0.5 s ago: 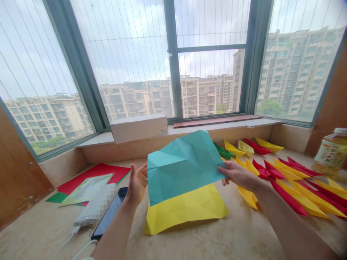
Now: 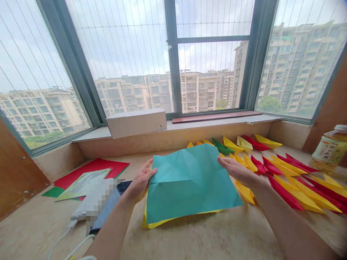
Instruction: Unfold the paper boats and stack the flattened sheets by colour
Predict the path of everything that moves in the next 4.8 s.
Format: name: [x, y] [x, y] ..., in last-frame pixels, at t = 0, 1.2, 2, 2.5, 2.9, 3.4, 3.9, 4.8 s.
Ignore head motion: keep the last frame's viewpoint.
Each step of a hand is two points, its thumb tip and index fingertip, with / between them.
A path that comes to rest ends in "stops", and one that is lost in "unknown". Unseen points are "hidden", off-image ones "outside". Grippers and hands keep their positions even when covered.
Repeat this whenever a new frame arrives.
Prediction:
turquoise paper sheet: [190, 183] [182, 188] [178, 199] stops
yellow paper boat: [190, 145] [190, 145] [190, 145] [179, 156] [165, 168] [171, 173] [176, 171] [169, 172]
left hand: [161, 170]/[159, 158] [179, 188]/[178, 177] [181, 191]/[181, 180] [181, 194]/[180, 182] [182, 182]/[180, 167] [182, 178]/[182, 174] [181, 176]/[182, 174] [174, 173]/[182, 170]

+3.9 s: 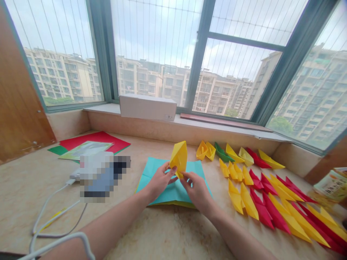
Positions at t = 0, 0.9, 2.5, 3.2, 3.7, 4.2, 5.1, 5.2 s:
yellow paper boat: [179, 158] [174, 157] [174, 168] [178, 171] [180, 170] [176, 162] [180, 173] [180, 176]
left hand: [178, 167]/[179, 166] [172, 162]/[180, 162] [177, 176]/[175, 158] unknown
right hand: [182, 179]/[179, 177] [188, 177]/[185, 177] [183, 183]/[178, 182] [182, 184]/[183, 179] [184, 182]/[183, 179] [196, 172]/[194, 170] unknown

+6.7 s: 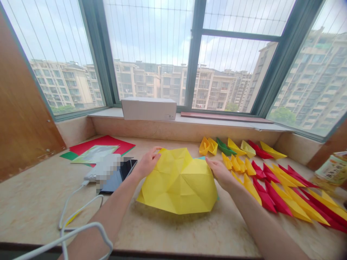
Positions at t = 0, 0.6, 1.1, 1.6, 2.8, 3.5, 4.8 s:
orange-yellow paper boat: [204, 147] [204, 147] [204, 147] [204, 147] [176, 154] [181, 162] [177, 159]
left hand: [162, 155]/[163, 150] [158, 156]/[158, 148] [181, 181]/[181, 169] [180, 179]/[181, 168] [177, 159]/[178, 157] [181, 170]/[183, 167] [186, 165]/[186, 163]
right hand: [204, 159]/[199, 167] [206, 159]/[207, 152] [184, 175]/[186, 166] [187, 168]/[190, 160] [186, 178]/[181, 175] [189, 177]/[186, 179] [200, 166]/[196, 165]

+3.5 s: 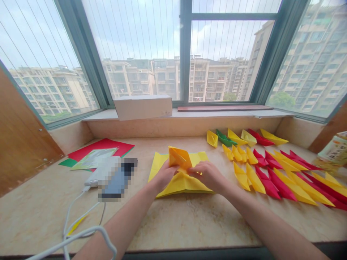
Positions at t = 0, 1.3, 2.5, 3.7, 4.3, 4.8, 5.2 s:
orange-yellow paper boat: [181, 159] [177, 155] [188, 165] [188, 158] [190, 171] [191, 171] [190, 167]
left hand: [181, 166]/[183, 163] [185, 162]/[186, 159] [188, 167]/[188, 166] [176, 154]/[182, 153] [180, 157]/[183, 155] [181, 166]/[180, 152] [174, 161]/[178, 159]
right hand: [191, 173]/[187, 175] [200, 161]/[196, 160] [193, 172]/[187, 158] [198, 157]/[196, 155] [194, 163]/[195, 173] [196, 159]/[194, 169] [200, 156]/[195, 159]

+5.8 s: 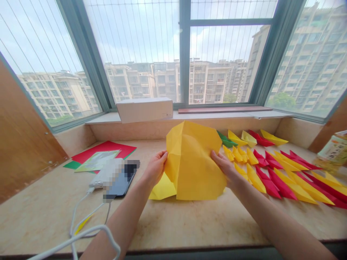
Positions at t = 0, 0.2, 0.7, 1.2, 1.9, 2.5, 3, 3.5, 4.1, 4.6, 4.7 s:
orange-yellow paper boat: [194, 160] [192, 154] [187, 171] [186, 176] [182, 176] [181, 176] [179, 177] [184, 177] stops
left hand: [171, 152]/[172, 153] [160, 147]/[161, 148] [154, 158]/[153, 148] unknown
right hand: [209, 152]/[200, 152] [215, 146]/[208, 148] [207, 160]/[206, 152] [207, 170]/[208, 152] [196, 170]/[194, 164] [193, 173]/[188, 167] [187, 186]/[181, 174] [187, 186]/[181, 176] [187, 174]/[189, 161] [187, 176]/[186, 166] [187, 177]/[184, 168]

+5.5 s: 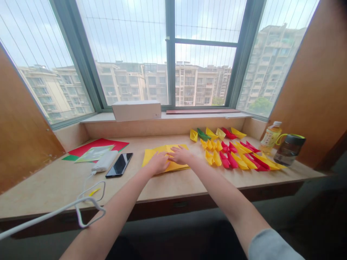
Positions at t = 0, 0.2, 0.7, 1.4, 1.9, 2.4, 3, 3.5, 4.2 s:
yellow paper boat: [194, 135] [194, 135] [194, 135] [174, 138] [165, 143] [168, 144] [164, 146] [165, 148] [167, 145]
left hand: [170, 163]/[170, 160] [175, 170]/[175, 161] [175, 166]/[175, 164] [172, 154]/[173, 149] [167, 145]/[168, 145] [168, 145]/[170, 146] [157, 142]/[170, 143] unknown
right hand: [169, 161]/[168, 156] [176, 155]/[174, 152] [194, 143]/[193, 142] [180, 145]/[179, 146] [173, 154]/[170, 150] [174, 154]/[173, 151] [177, 150]/[174, 151] [171, 162]/[166, 165] [175, 151]/[173, 145]

